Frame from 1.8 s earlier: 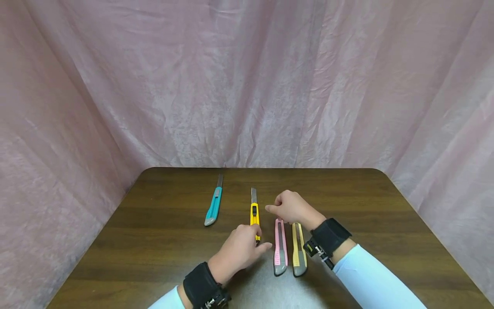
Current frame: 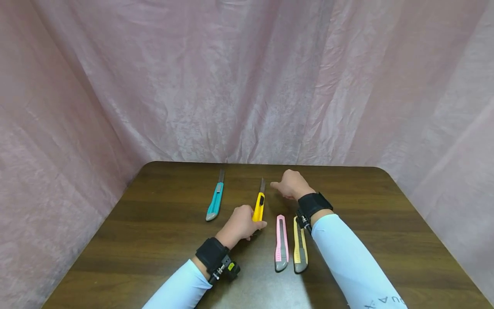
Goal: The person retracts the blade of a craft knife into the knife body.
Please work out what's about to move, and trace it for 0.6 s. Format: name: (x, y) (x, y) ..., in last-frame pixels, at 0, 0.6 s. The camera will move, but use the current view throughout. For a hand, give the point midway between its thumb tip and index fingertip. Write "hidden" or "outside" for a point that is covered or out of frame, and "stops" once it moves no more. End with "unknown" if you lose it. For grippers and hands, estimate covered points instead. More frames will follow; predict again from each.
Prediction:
bright yellow craft knife with black end: (259, 211) (264, 194)
left hand: (257, 222) (265, 204)
right hand: (274, 190) (268, 178)

